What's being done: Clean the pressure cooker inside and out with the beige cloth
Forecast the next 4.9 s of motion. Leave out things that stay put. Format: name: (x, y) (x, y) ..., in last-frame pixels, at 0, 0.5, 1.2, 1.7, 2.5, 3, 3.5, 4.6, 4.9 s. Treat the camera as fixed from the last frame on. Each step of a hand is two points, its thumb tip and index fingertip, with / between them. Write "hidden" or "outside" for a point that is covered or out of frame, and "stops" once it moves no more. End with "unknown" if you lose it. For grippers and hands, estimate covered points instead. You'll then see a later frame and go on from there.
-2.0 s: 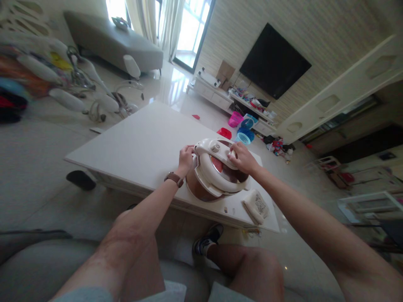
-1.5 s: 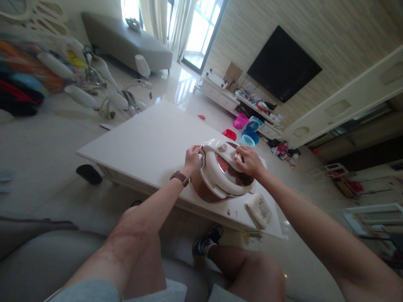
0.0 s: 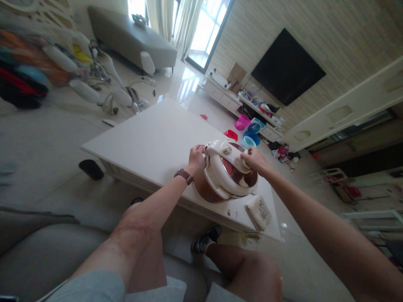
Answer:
right hand: (241, 156)/(245, 153) (244, 156)/(248, 153) (243, 153)/(244, 153) (240, 154)/(239, 149) (241, 158)/(239, 152) (243, 164)/(238, 155) (237, 153)/(239, 153) (237, 154)/(238, 151) (237, 156)/(236, 150)

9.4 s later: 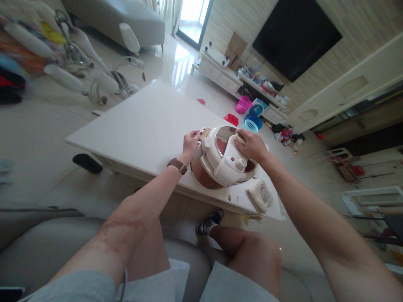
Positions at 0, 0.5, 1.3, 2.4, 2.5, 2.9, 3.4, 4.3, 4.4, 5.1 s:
right hand: (235, 140)/(233, 134) (234, 139)/(234, 135) (234, 136)/(237, 138) (234, 136)/(238, 139) (234, 137)/(238, 139) (234, 137)/(238, 140) (235, 138)/(237, 139) (235, 138)/(239, 139) (234, 139)/(238, 139) (260, 140)/(258, 141)

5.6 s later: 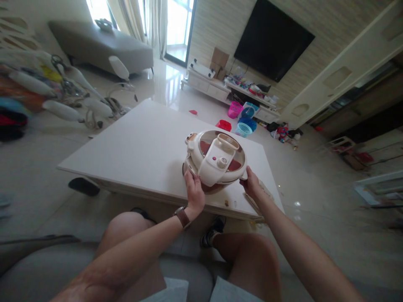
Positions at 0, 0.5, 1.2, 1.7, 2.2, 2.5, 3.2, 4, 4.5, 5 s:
brown and cream pressure cooker body: (210, 174) (220, 166) (214, 162) (210, 161) (211, 155) (214, 152) (213, 154) (214, 162) stops
cream-rimmed pressure cooker lid: (219, 156) (225, 146) (216, 141) (214, 139) (213, 135) (214, 134) (215, 137) (217, 142) (217, 141) (219, 139)
left hand: (196, 176)/(194, 167) (196, 141)/(199, 142) (197, 153)/(195, 163) (194, 146)/(193, 157) (188, 140)/(188, 146) (190, 140)/(189, 147) (189, 137)/(188, 146) (191, 147)/(191, 142) (193, 148)/(190, 140) (194, 144)/(191, 135)
right hand: (246, 164)/(243, 171) (241, 169)/(239, 176) (225, 171)/(222, 171) (232, 166)/(231, 163) (238, 157)/(234, 154) (246, 151)/(239, 147) (254, 154)/(245, 148) (248, 161)/(245, 156) (247, 162)/(244, 156) (242, 161)/(243, 155)

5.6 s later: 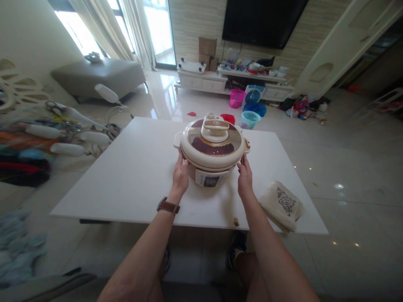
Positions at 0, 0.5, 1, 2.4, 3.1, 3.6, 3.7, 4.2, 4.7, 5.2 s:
beige patterned cloth: (281, 206) (277, 203) (273, 200) (233, 144) (240, 144) (228, 155) (224, 156) (218, 152) (218, 160) (204, 159)
left hand: (185, 159)/(181, 147) (186, 166)/(179, 151) (183, 168)/(175, 153) (183, 169)/(182, 161) (187, 169)/(184, 162) (176, 168)/(170, 160) (177, 173)/(168, 164) (203, 176)/(210, 166) (201, 178)/(209, 167) (211, 181)/(218, 164)

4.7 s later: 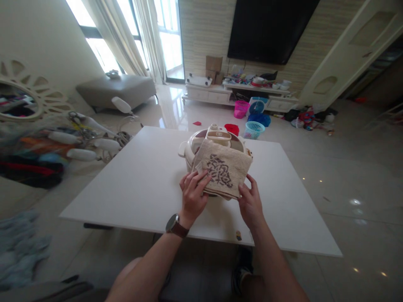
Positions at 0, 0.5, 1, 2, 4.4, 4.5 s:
beige patterned cloth: (220, 169) (207, 168) (188, 154) (186, 151) hidden (191, 173)
left hand: (203, 187)/(212, 177) (214, 190)/(220, 174) (191, 166)/(193, 153) (192, 159)/(190, 148) unknown
right hand: (239, 184)/(244, 175) (229, 183)/(232, 172) (251, 182)/(249, 180) (252, 180)/(249, 182) (238, 183)/(239, 182) (238, 184)/(239, 182)

